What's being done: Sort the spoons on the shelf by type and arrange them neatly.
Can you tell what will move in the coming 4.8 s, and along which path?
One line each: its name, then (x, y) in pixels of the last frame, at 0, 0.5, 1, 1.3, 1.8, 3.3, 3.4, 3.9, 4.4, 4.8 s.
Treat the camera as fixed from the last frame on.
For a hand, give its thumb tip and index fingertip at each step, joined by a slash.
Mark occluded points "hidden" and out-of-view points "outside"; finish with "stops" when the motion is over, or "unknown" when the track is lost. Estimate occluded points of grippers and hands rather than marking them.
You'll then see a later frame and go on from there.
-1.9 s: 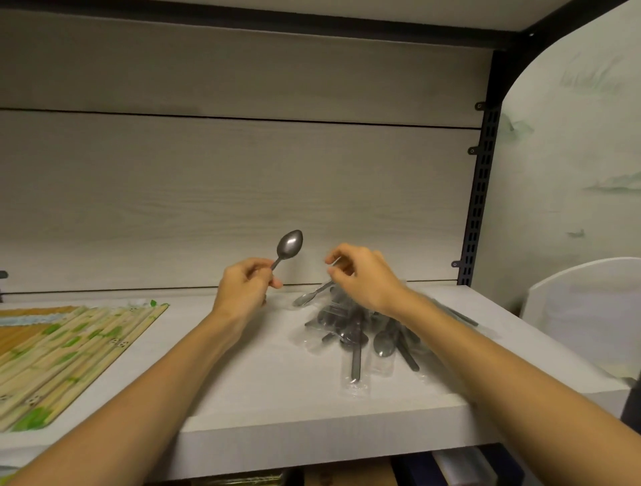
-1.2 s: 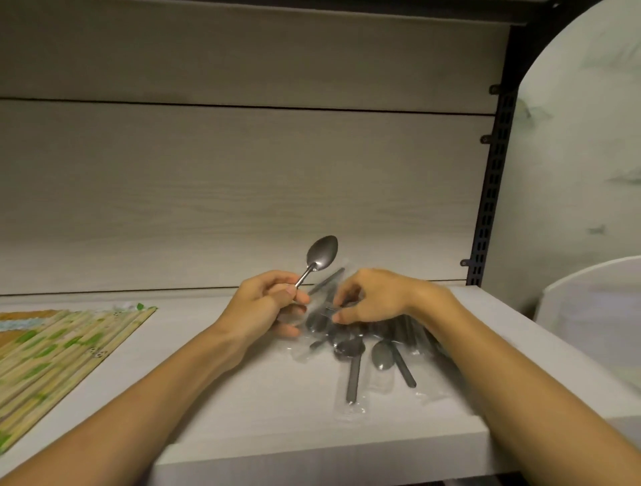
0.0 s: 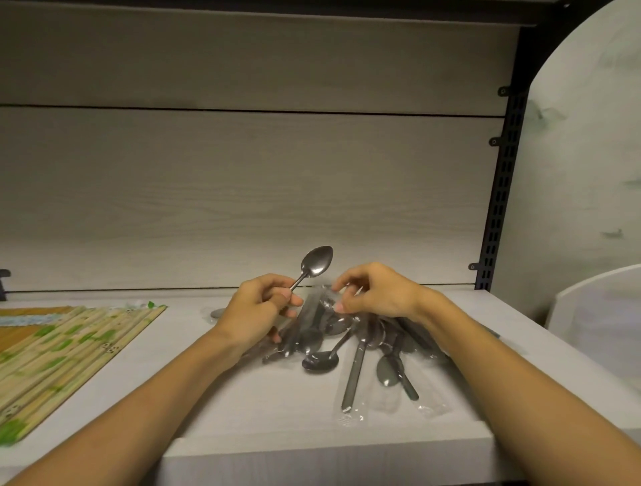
stack of metal spoons: (295, 285) (294, 294) (297, 294) (296, 292) (299, 261) (308, 268) (312, 272) (295, 272) (292, 284) (302, 295)
metal spoon with patterned handle: hidden hidden hidden (376, 308) (364, 245) (302, 280) (305, 279) (297, 271) hidden hidden
wrapped wide grey plastic spoon: (394, 356) (394, 356) (383, 354) (379, 362) (379, 362) (379, 362) (379, 362) (379, 362) (379, 362) (376, 352)
wrapped long grey plastic spoon: (357, 369) (357, 369) (357, 369) (357, 369) (357, 369) (357, 369) (357, 369) (357, 369) (357, 369) (307, 365)
left hand: (284, 291)/(294, 285) (283, 296)/(293, 292) (288, 298)/(298, 294) (287, 296)/(298, 291) (294, 270)/(298, 262) (299, 286)/(312, 277) (303, 287)/(318, 279) (295, 276)/(305, 277) (294, 284)/(301, 282) (302, 294)/(310, 295)
right hand: (334, 309)/(334, 295) (368, 313)/(360, 306) (353, 313)/(363, 305) (362, 300)/(366, 303) (363, 248)/(364, 246) (314, 285)/(298, 266) (311, 284)/(299, 270) (316, 281)/(305, 257) (363, 313)/(364, 313) (354, 326)/(365, 322)

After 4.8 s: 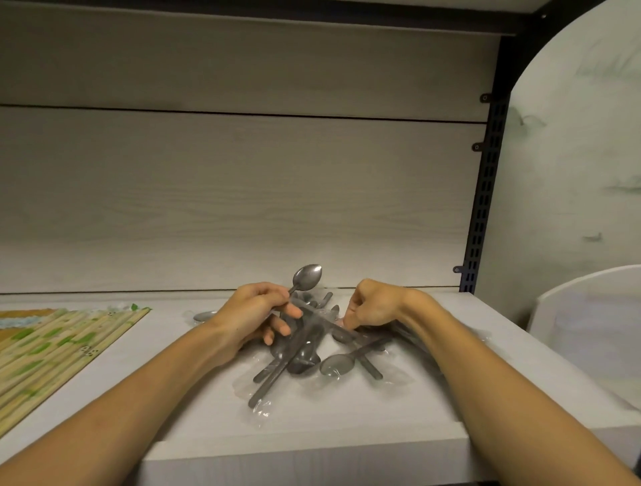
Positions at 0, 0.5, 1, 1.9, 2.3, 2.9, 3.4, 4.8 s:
stack of metal spoons: (285, 298) (284, 284) (276, 273) (268, 272) (268, 274) (287, 279) (297, 285) (284, 291)
metal spoon with patterned handle: hidden (353, 283) (322, 282) (332, 274) (337, 271) (301, 282) (297, 285) hidden
wrapped wide grey plastic spoon: (356, 354) (330, 376) stops
left hand: (286, 296)/(293, 298) (284, 283)/(290, 284) (281, 273)/(290, 270) (275, 275)/(276, 271) (277, 274)/(274, 269) (293, 279)/(295, 274) (296, 286)/(308, 281) (284, 291)/(294, 289)
right hand: (337, 328)/(349, 324) (343, 274)/(352, 286) (331, 277)/(328, 262) (315, 292)/(326, 281) (329, 277)/(330, 274) (291, 280)/(295, 284) (288, 282)/(305, 290) (330, 300)/(319, 285)

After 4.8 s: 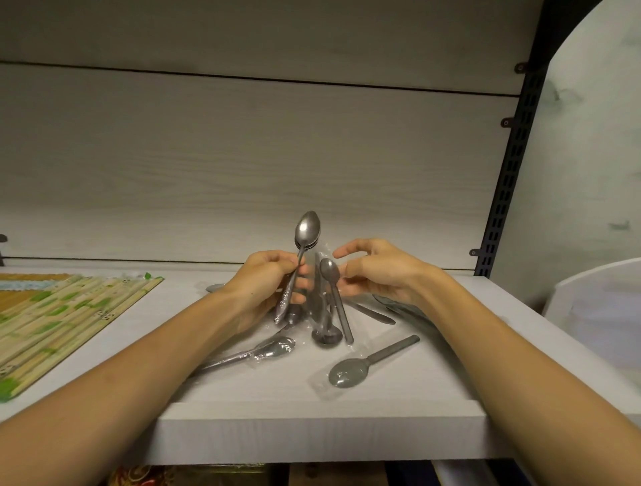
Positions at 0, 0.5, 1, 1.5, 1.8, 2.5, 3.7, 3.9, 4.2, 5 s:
stack of metal spoons: (297, 266) (277, 261) (292, 260) (294, 266) (294, 265) (313, 272) (330, 266) (321, 269) (317, 268) (329, 269)
metal spoon with patterned handle: (327, 322) (327, 322) (327, 322) (327, 322) (314, 285) (334, 282) hidden hidden hidden hidden
bunch of wrapped spoons: (409, 314) (409, 314) (409, 314) (409, 314) (409, 314) (409, 314) (409, 314) (453, 308) (472, 283) (376, 313)
wrapped long grey plastic spoon: (243, 356) (243, 356) (243, 356) (243, 356) (252, 333) (256, 362) stops
left hand: (298, 266)/(308, 264) (273, 259)/(283, 259) (290, 256)/(299, 259) (292, 263)/(304, 266) (293, 262)/(303, 262) (314, 273)/(326, 271) (335, 263)/(349, 264) (329, 266)/(339, 269) (325, 264)/(334, 266) (336, 266)/(346, 269)
right hand: (344, 277)/(333, 261) (329, 283)/(328, 269) (341, 315)/(332, 307) (334, 341)/(310, 323) (325, 283)/(323, 276) (341, 242)/(347, 246) (423, 327)/(435, 299) (434, 318)/(435, 297) (454, 280)/(453, 266) (442, 338)/(448, 312)

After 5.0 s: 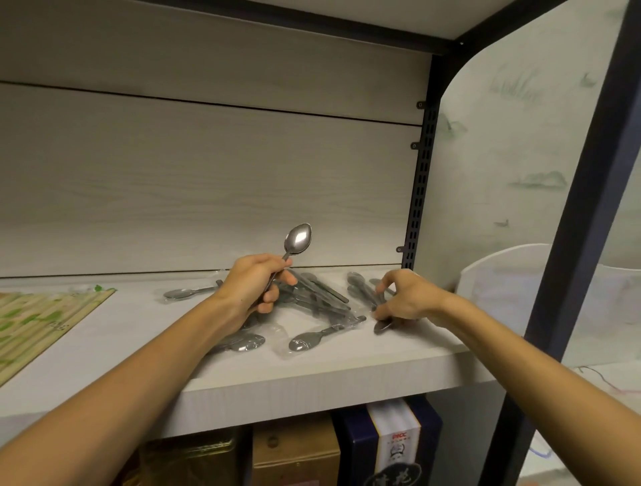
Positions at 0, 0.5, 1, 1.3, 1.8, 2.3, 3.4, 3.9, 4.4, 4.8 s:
stack of metal spoons: (279, 267) (262, 268) (244, 278) (262, 295) (287, 290) (207, 271) (197, 265) (196, 268) (202, 266) (209, 270)
metal spoon with patterned handle: (387, 312) (363, 260) (298, 281) (271, 293) (287, 290) hidden hidden hidden hidden hidden
bunch of wrapped spoons: (322, 296) (322, 296) (322, 296) (322, 296) (322, 296) (322, 296) (308, 293) (326, 290) (336, 303) (336, 303)
left hand: (285, 264)/(294, 266) (268, 267)/(279, 267) (246, 282)/(266, 278) (260, 299)/(278, 293) (285, 285)/(296, 298) (209, 262)/(224, 271) (202, 259)/(208, 270) (201, 264)/(207, 274) (208, 262)/(215, 273) (215, 266)/(220, 277)
right hand: (372, 316)/(377, 296) (373, 270)/(367, 270) (325, 274)/(320, 248) (298, 275)/(304, 244) (314, 270)/(317, 252) (356, 285)/(358, 279) (277, 282)/(283, 256) (290, 259)/(288, 249) (291, 273)/(289, 261) (284, 294)/(285, 280)

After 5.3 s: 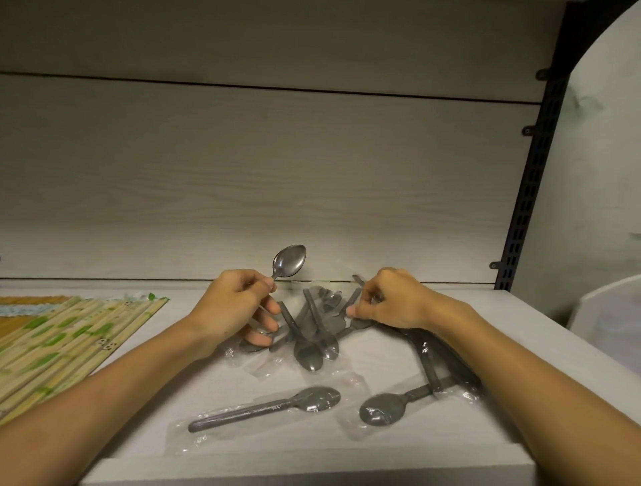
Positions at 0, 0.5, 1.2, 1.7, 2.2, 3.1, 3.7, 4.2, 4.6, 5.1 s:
stack of metal spoons: (264, 287) (265, 282) (284, 252) (291, 273) (281, 260) (291, 249) (339, 269) (358, 295) (308, 295) (167, 294)
metal spoon with patterned handle: hidden hidden hidden (373, 273) (391, 239) (372, 223) (360, 260) (364, 294) hidden hidden
left hand: (272, 281)/(277, 293) (273, 277)/(278, 288) (288, 246)/(297, 252) (297, 269)/(304, 275) (283, 257)/(292, 262) (298, 248)/(309, 246) (357, 259)/(370, 261) (374, 309)/(384, 326) (313, 318)/(326, 302) (169, 300)/(182, 296)
right hand: (346, 307)/(366, 313) (353, 309)/(366, 312) (345, 288)/(362, 297) (360, 266)/(373, 283) (385, 233)/(378, 241) (372, 212)/(371, 216) (355, 244)/(358, 253) (365, 284)/(378, 261) (320, 280)/(328, 258) (273, 277)/(282, 259)

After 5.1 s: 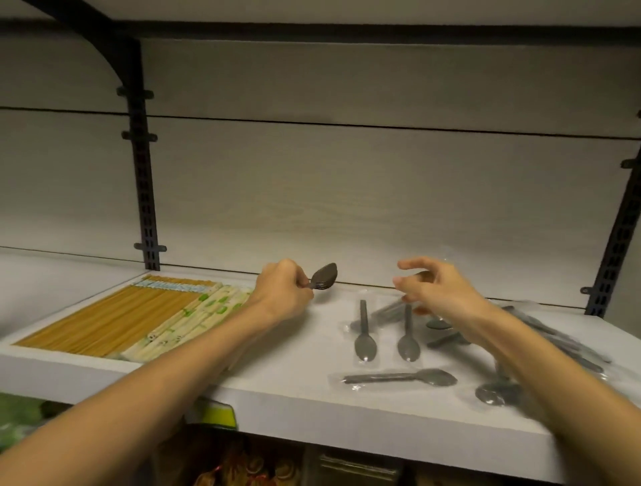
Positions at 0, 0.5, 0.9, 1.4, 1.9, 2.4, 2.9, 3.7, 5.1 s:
stack of metal spoons: (297, 286) (305, 297) stops
wrapped short grey plastic spoon: (365, 334) (365, 334) (365, 334) (365, 334) (427, 327) (407, 298) (353, 275) (334, 313) (335, 299)
wrapped small grey plastic spoon: hidden hidden hidden hidden (504, 327) (492, 293) (445, 289) (367, 310) (359, 312)
left hand: (304, 289)/(311, 288) (302, 295)/(311, 294) (298, 294)/(306, 293) (408, 335)/(383, 329) (458, 331)/(456, 321) (435, 309)/(419, 278) (371, 280)/(371, 273) (332, 302)/(329, 317) (324, 297)/(339, 298)
right hand: (391, 278)/(394, 265) (411, 285)/(410, 275) (429, 294)/(424, 283) (478, 353)/(469, 319) (519, 342)/(502, 329) (521, 297)/(509, 305) (457, 287)/(451, 279) (364, 303)/(363, 313) (348, 329)/(349, 312)

